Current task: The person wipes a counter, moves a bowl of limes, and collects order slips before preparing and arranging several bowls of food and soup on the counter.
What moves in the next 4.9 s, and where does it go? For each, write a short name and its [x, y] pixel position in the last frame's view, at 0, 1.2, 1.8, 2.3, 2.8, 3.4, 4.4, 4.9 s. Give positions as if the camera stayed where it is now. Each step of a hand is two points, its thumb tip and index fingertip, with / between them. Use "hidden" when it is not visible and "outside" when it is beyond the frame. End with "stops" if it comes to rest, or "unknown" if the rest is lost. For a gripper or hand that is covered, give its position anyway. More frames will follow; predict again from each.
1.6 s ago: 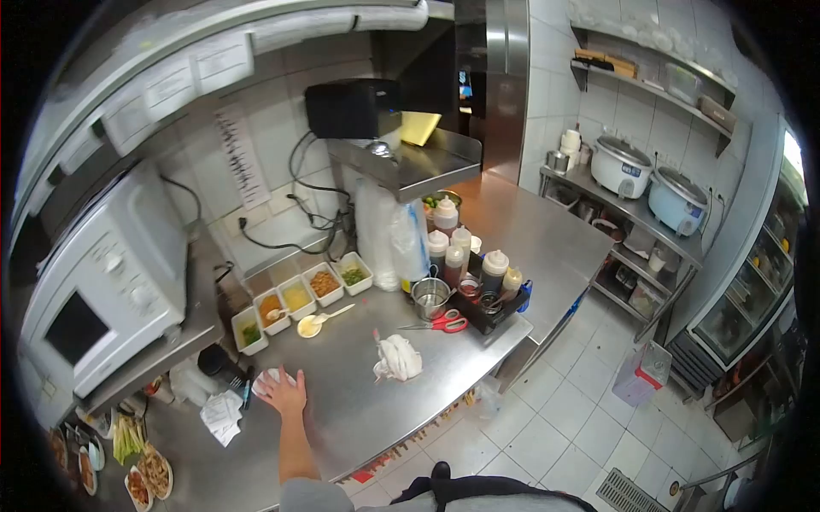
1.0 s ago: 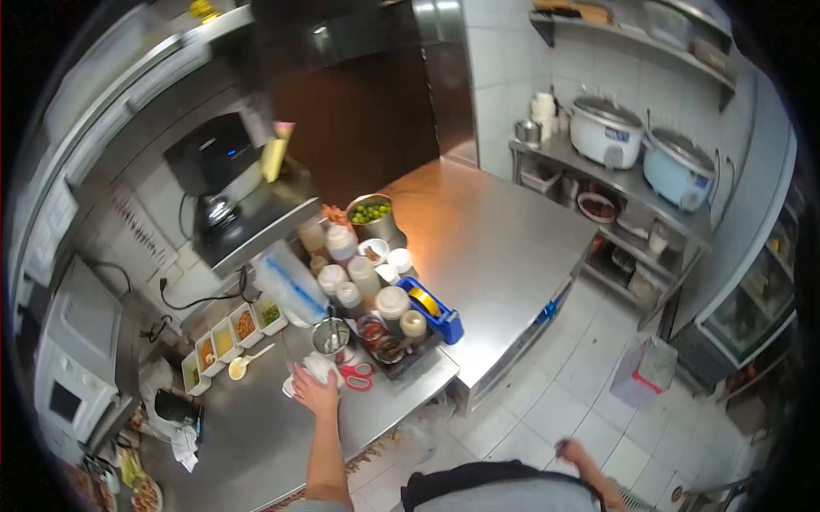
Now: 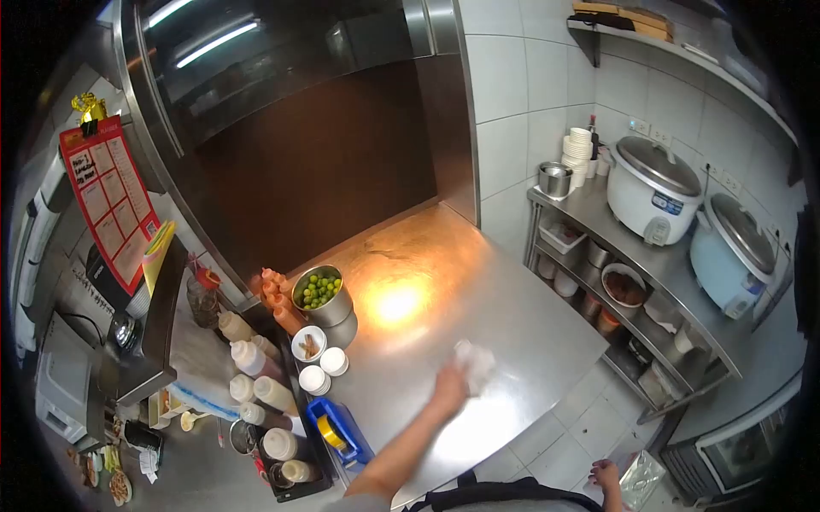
white cloth with red trim: [466, 358] [360, 277] [333, 258] [360, 256] [385, 307] [365, 400] [409, 318] [381, 340]
crumpled white cloth: [478, 370] [380, 277] [383, 244] [432, 239] [465, 282] [561, 320] [433, 327] [495, 297]
left hand: [465, 384]/[466, 360] [372, 275]/[362, 271] [343, 256]/[334, 254] [371, 256]/[362, 249] [399, 311]/[388, 301] [383, 402]/[367, 392] [428, 327]/[417, 313] [400, 344]/[385, 334]
right hand: [594, 470]/[592, 467] [374, 274]/[373, 266] [380, 237]/[377, 229] [426, 232]/[427, 219] [462, 279]/[458, 261] [559, 316]/[554, 294] [431, 325]/[424, 309] [493, 292]/[490, 273]

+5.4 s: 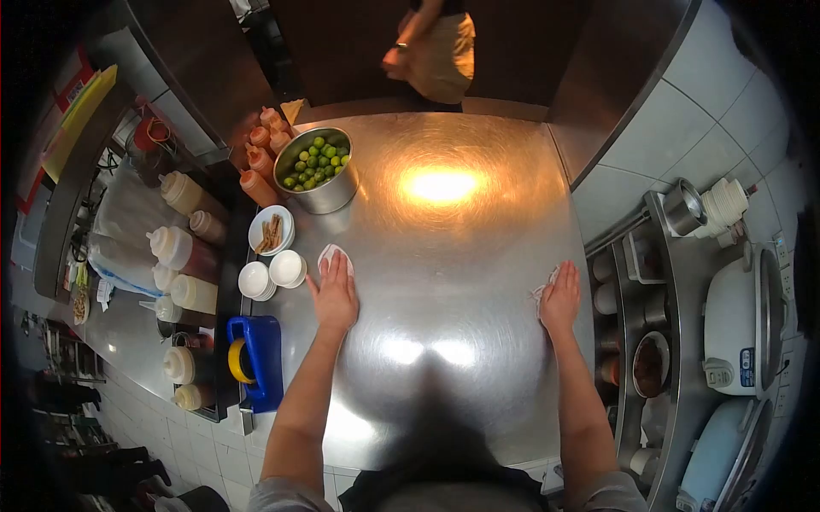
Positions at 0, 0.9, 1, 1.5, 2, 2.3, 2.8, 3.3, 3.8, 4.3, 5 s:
white cloth with red trim: [334, 262] [417, 310] [363, 320] [352, 371] [406, 392] [310, 417] [417, 414] [401, 231] [417, 278] [434, 328] [419, 419]
crumpled white cloth: [550, 287] [470, 335] [513, 343] [499, 382] [473, 405] [530, 423] [445, 442] [424, 270] [521, 256] [459, 360] [454, 425]
left hand: [353, 278]/[345, 255] [430, 335]/[427, 308] [381, 341]/[374, 315] [362, 385]/[360, 358] [413, 410]/[411, 382] [327, 422]/[313, 400] [416, 442]/[426, 423] [420, 262]/[422, 236] unknown
right hand: [544, 288]/[558, 261] [469, 338]/[478, 304] [515, 340]/[527, 310] [500, 380]/[507, 349] [475, 414]/[478, 384] [530, 422]/[541, 396] [447, 447]/[426, 423] [426, 268]/[418, 236] [520, 257]/[521, 230] [455, 366]/[462, 336] [453, 438]/[453, 413]

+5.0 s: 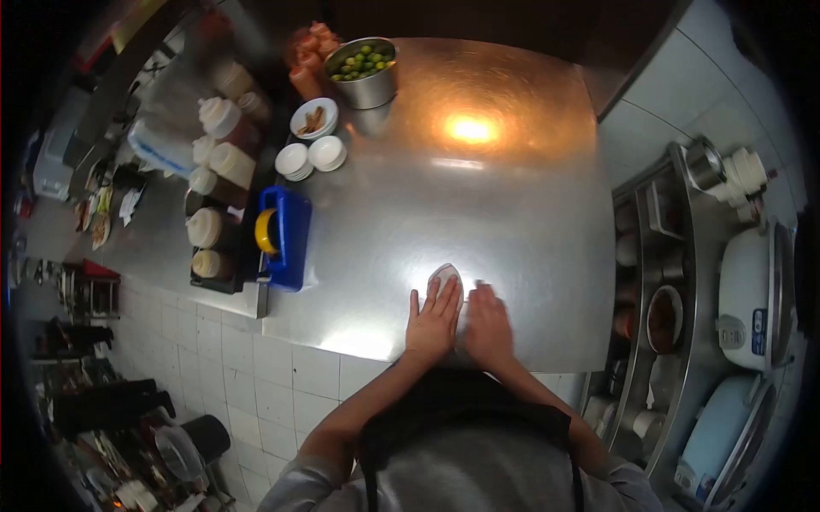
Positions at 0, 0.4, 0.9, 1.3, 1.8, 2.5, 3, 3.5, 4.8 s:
white cloth with red trim: [445, 282] [312, 309] [283, 313] [338, 271] [336, 191] [356, 168] stops
crumpled white cloth: [477, 307] [558, 340] [559, 345] [395, 288] [354, 135] [412, 154] [416, 99] [391, 64] [567, 86]
steel bowl of limes: [363, 69] [363, 69] [363, 69] [363, 69] [363, 69] [363, 69] [362, 68] [342, 92] [356, 74]
left hand: [453, 316]/[455, 285] [328, 324]/[318, 298] [302, 327]/[295, 301] [364, 298]/[357, 270] [358, 218]/[348, 195] [377, 124]/[357, 112] [365, 81]/[371, 79] [326, 112]/[341, 113] [355, 81]/[367, 85]
right hand: [474, 324]/[477, 293] [560, 332]/[578, 310] [558, 343]/[584, 329] [382, 292]/[377, 276] [349, 132]/[343, 125] [405, 145]/[399, 135] [411, 95]/[405, 91] [388, 63]/[383, 62] [572, 75]/[566, 78]

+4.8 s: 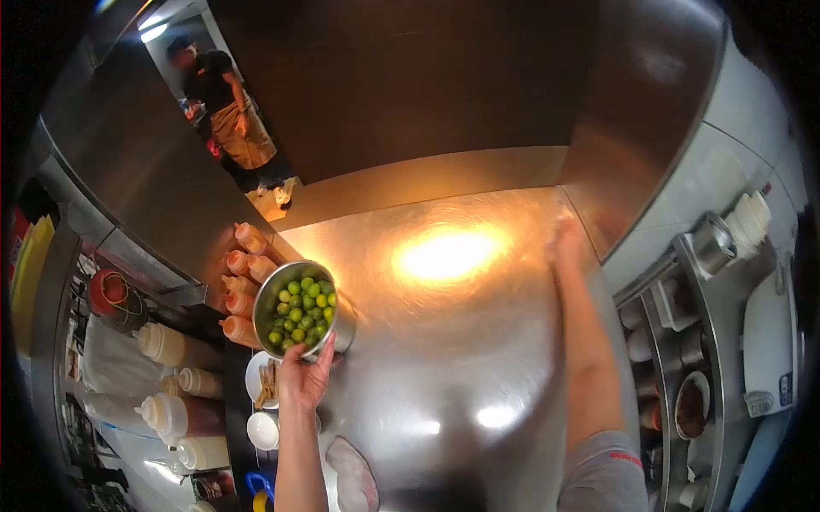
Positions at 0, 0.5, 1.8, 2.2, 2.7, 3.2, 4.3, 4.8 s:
white cloth with red trim: [352, 475] [345, 486] [321, 508] outside outside outside hidden hidden
crumpled white cloth: [560, 233] [541, 362] outside outside hidden hidden hidden hidden
left hand: [302, 343]/[319, 333] [372, 499]/[354, 476] outside outside outside outside unknown
right hand: [565, 218]/[557, 222] [551, 364]/[543, 358] outside outside unknown

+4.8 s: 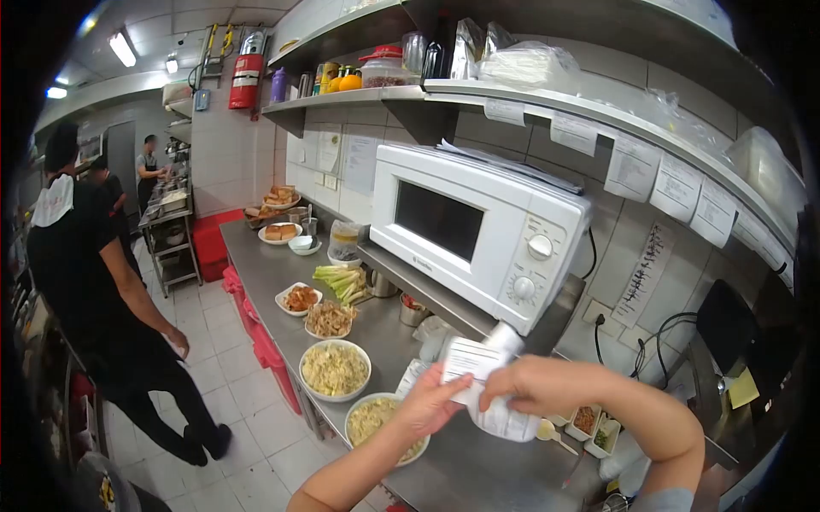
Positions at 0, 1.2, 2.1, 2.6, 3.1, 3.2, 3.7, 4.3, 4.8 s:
white order slip: [505, 412] [528, 130] [578, 135] hidden hidden hidden hidden hidden hidden
white order slip: [471, 367] [271, 331] [247, 388] [270, 450] outside outside hidden hidden hidden
white order slip: [504, 340] [256, 309] [228, 364] [227, 426] outside outside hidden hidden hidden
left hand: [471, 382]/[479, 365] [269, 337]/[269, 325] [243, 394]/[241, 381] [265, 464]/[265, 437] outside outside unknown
right hand: [515, 404]/[490, 405] [542, 137]/[531, 118] [575, 142]/[569, 123] [288, 449]/[280, 413] outside outside unknown

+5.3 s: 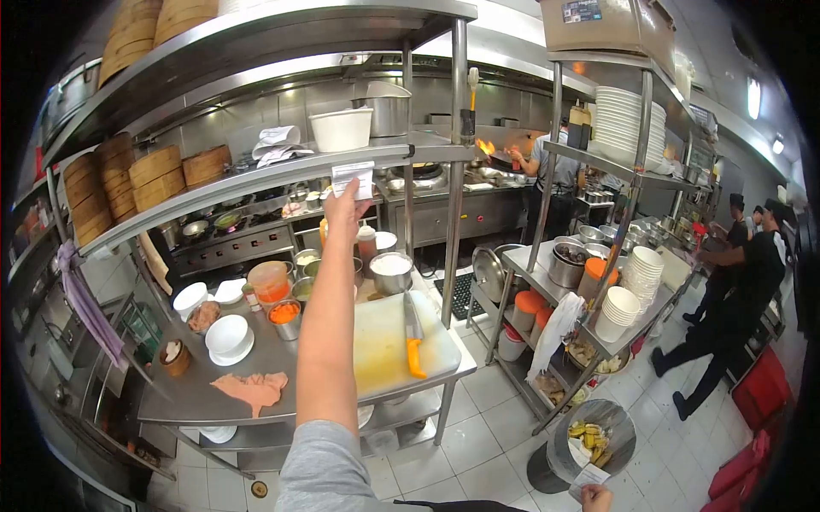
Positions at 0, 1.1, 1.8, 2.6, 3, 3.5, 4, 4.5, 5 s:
white order slip: [588, 481] [595, 475] [654, 488] [701, 393] [721, 354] [713, 263] [695, 207] hidden hidden
left hand: [356, 179]/[353, 178] [322, 173]/[332, 176] [662, 479]/[657, 483] [701, 396]/[701, 392] [721, 353]/[719, 348] [711, 271]/[712, 263] [710, 223]/[712, 216] [752, 298]/[756, 295] [735, 329]/[739, 330]
right hand: [587, 489]/[586, 487] [588, 483]/[589, 486] [647, 507]/[648, 500] [710, 452]/[707, 453] [699, 462]/[698, 461] [710, 434]/[708, 435] [686, 438]/[684, 440] [663, 434]/[660, 437] [664, 442]/[661, 446]

